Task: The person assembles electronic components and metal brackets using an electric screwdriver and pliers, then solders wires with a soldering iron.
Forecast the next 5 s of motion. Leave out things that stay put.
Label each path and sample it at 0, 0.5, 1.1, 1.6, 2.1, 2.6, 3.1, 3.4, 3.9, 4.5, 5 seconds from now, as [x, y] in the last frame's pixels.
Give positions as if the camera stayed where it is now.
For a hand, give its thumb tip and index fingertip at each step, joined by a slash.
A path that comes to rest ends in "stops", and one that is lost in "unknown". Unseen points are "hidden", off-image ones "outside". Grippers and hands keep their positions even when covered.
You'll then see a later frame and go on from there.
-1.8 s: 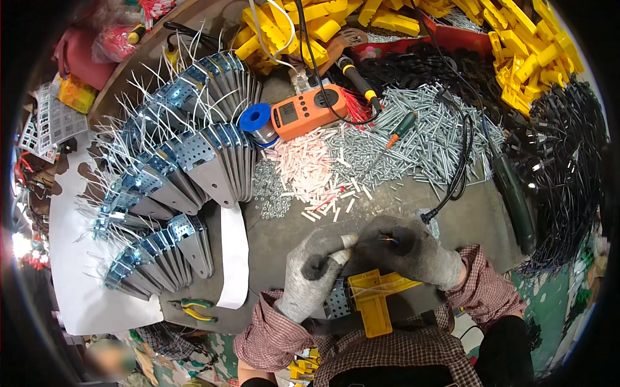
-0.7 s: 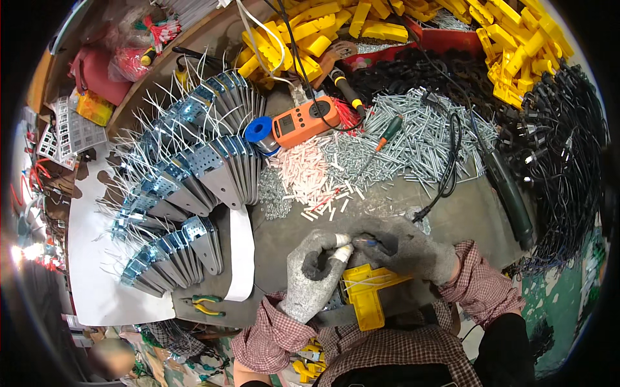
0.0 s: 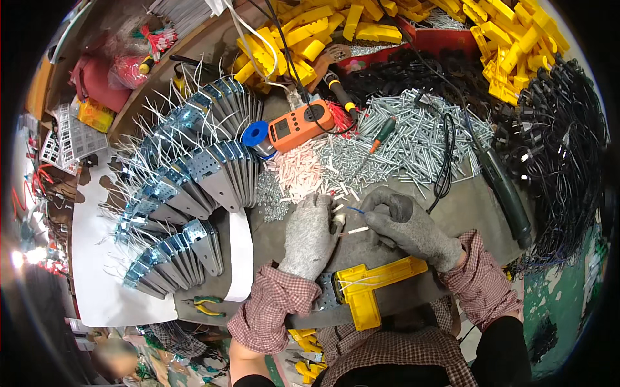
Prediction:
small white insulating sleeve: [358, 230] [365, 253] [361, 262] [360, 264] [356, 259] [351, 250] [346, 240] [355, 237] hidden hidden hidden
small white insulating sleeve: [338, 208] [348, 230] [334, 242] [337, 245] hidden hidden hidden hidden hidden hidden hidden
small red wired indicator light: hidden hidden hidden hidden hidden [318, 201] [318, 201] [318, 201] [335, 230] [358, 268] [350, 253]
left hand: [337, 218]/[328, 206] [345, 239]/[345, 228] [333, 250]/[333, 235] [333, 250]/[335, 238] [338, 248]/[338, 237] [349, 257]/[352, 246] [329, 239]/[315, 209] [290, 219]/[286, 207] [324, 212]/[324, 195] [341, 285]/[364, 277] [344, 260]/[332, 233]
right hand: [369, 220]/[365, 216] [355, 235]/[358, 238] [354, 243]/[352, 245] [354, 244]/[351, 245] [357, 246]/[345, 236] [372, 256]/[352, 219] [361, 234]/[352, 231] [368, 230]/[362, 233] [363, 237]/[356, 234] [357, 229]/[351, 234] [361, 240]/[360, 236]

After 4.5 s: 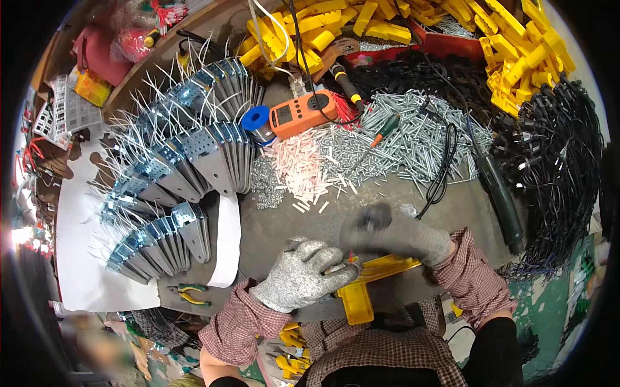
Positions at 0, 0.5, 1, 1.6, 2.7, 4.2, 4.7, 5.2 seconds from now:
black power cord: [438, 184] [438, 182] [433, 184] [439, 183] [420, 187] [414, 192] [429, 189] [437, 188]
small red wired indicator light: [353, 259] [345, 243] hidden hidden [340, 255] hidden hidden hidden
left hand: [333, 277]/[356, 270] [338, 251]/[328, 223] [339, 282]/[336, 271] [360, 283]/[360, 272] [348, 260]/[343, 245] [350, 263]/[360, 244] [353, 261]/[354, 240] [348, 259]/[344, 235]
right hand: [351, 221]/[344, 227] [356, 232]/[354, 228] [370, 282]/[359, 265] [371, 248]/[370, 243] [357, 251]/[354, 245] [356, 258]/[355, 249] [361, 254]/[360, 242] [385, 258]/[369, 248]

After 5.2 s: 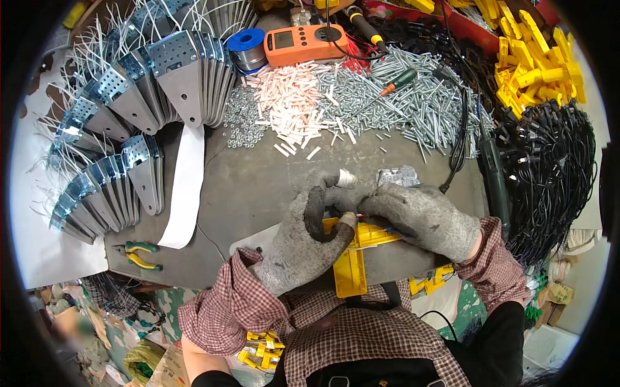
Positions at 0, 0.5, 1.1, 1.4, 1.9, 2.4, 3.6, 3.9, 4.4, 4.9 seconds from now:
left hand: [342, 220]/[342, 190] [357, 237]/[375, 217] [333, 240]/[343, 212] [333, 247]/[341, 225] [352, 252]/[360, 231] [358, 243]/[347, 210] [364, 244]/[357, 220] [358, 238]/[355, 212] [358, 243]/[373, 216] [345, 238]/[354, 208]
right hand: [384, 225]/[368, 211] [368, 229]/[367, 215] [360, 213]/[365, 210] [364, 212]/[362, 207] [421, 244]/[405, 227] [389, 211]/[381, 198] [369, 233]/[366, 222] [380, 241]/[372, 234] [371, 234]/[361, 213] [369, 234]/[354, 217]

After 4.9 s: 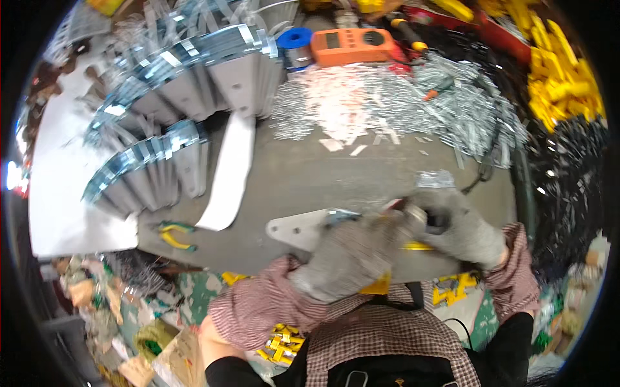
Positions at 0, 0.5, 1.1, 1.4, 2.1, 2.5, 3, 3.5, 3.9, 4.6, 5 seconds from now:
yellow handle base with metal heating plate: [347, 223] [347, 223] [347, 223] [347, 223] [347, 223] [347, 223] [347, 223] [347, 223] [347, 223] [389, 239] [390, 236]
black power cord: [486, 166] [466, 198] [466, 198] [466, 198] [466, 198] [466, 198] [466, 198] [466, 198] [477, 185] [493, 161] [492, 168]
black and yellow soldering iron: [408, 34] [416, 38] [465, 128] [454, 135] [474, 128] [462, 148] [457, 150] [479, 65] [414, 37] stops
thin solder wire strand: hidden hidden [325, 173] [323, 173] [309, 180] [323, 179] [326, 179] [235, 185] stops
small white insulating sleeve: hidden hidden hidden hidden hidden hidden hidden hidden hidden [411, 213] [401, 194]
left hand: [386, 233]/[397, 205] [270, 222]/[286, 205] [370, 227]/[387, 215] [380, 229]/[391, 215] [375, 247]/[379, 214] [392, 257]/[404, 220] [400, 255]/[410, 221] [365, 225]/[382, 192] [440, 211]/[436, 193] [375, 242]/[390, 218] [377, 253]/[386, 238]
right hand: [408, 232]/[395, 215] [427, 60]/[428, 32] [469, 96]/[453, 111] [458, 102]/[442, 119] [481, 98]/[465, 110] [464, 119]/[449, 129] [460, 119]/[444, 125] [481, 75]/[479, 64] [435, 70]/[427, 43] [425, 224]/[419, 228] [409, 191]/[412, 186]

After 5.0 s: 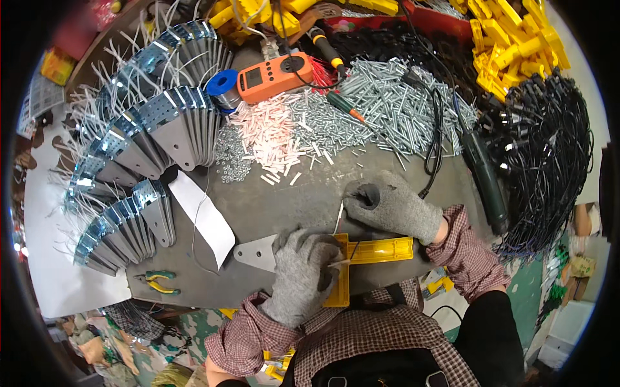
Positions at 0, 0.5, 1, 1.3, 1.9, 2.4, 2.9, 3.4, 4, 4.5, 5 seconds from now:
yellow handle base with metal heating plate: [337, 253] [330, 250] [298, 221] [298, 223] [294, 221] [343, 234] [343, 234] [301, 235] [302, 238] [304, 239] [298, 238]
black power cord: [433, 160] [433, 150] [433, 140] [433, 134] [433, 134] [433, 134] [416, 138] [428, 145] [428, 146] [420, 159] [420, 176]
green and orange screwdriver: [354, 113] [364, 140] [380, 184] [336, 215] [324, 218] [315, 158] [371, 145] stops
small white insulating sleeve: [341, 240] [331, 237] [321, 234] [321, 234] hidden hidden hidden hidden hidden hidden hidden
small white insulating sleeve: [341, 210] [321, 201] [298, 192] [298, 192] [298, 192] hidden hidden hidden hidden hidden hidden
left hand: [332, 270]/[335, 255] [327, 284]/[336, 264] [324, 261]/[317, 238] [329, 267]/[322, 240] [319, 260]/[314, 240] [326, 335]/[296, 283] [325, 235]/[322, 201] [317, 271]/[318, 255] [324, 285]/[331, 256] [332, 284]/[321, 257] [329, 286]/[320, 259]
right hand: [349, 205]/[355, 199] [345, 110]/[344, 107] [350, 199]/[358, 184] [318, 231]/[323, 214] [306, 232]/[308, 217] [300, 193]/[299, 182] [399, 202]/[387, 180] [391, 223]/[379, 208] [398, 225]/[382, 211] [345, 241]/[321, 230] [339, 247]/[308, 236]

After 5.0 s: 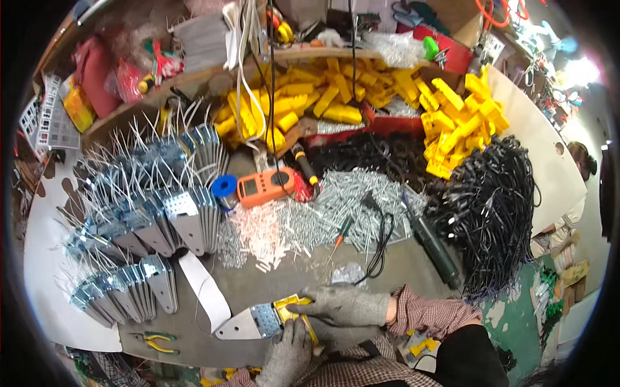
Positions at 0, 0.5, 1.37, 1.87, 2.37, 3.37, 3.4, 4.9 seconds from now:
yellow handle base with metal heating plate: [285, 311] [295, 313] [298, 310] [293, 309] [285, 315] [274, 312] stops
black power cord: [378, 256] [379, 243] stops
yellow plastic handle cover: hidden hidden [416, 200] [405, 280] [311, 313] [298, 303] stops
left hand: [313, 347]/[304, 327] [320, 348]/[311, 333] [323, 354]/[312, 336] [327, 351]/[310, 333] [316, 360]/[312, 340] [302, 227]/[296, 212] [302, 227]/[296, 213] [289, 359]/[303, 342]
right hand: [320, 315]/[294, 308] [348, 93]/[354, 83] [421, 192]/[411, 179] [368, 274]/[365, 267] [319, 311]/[313, 290] [332, 232]/[332, 230] [333, 228]/[331, 226] [322, 345]/[308, 338]

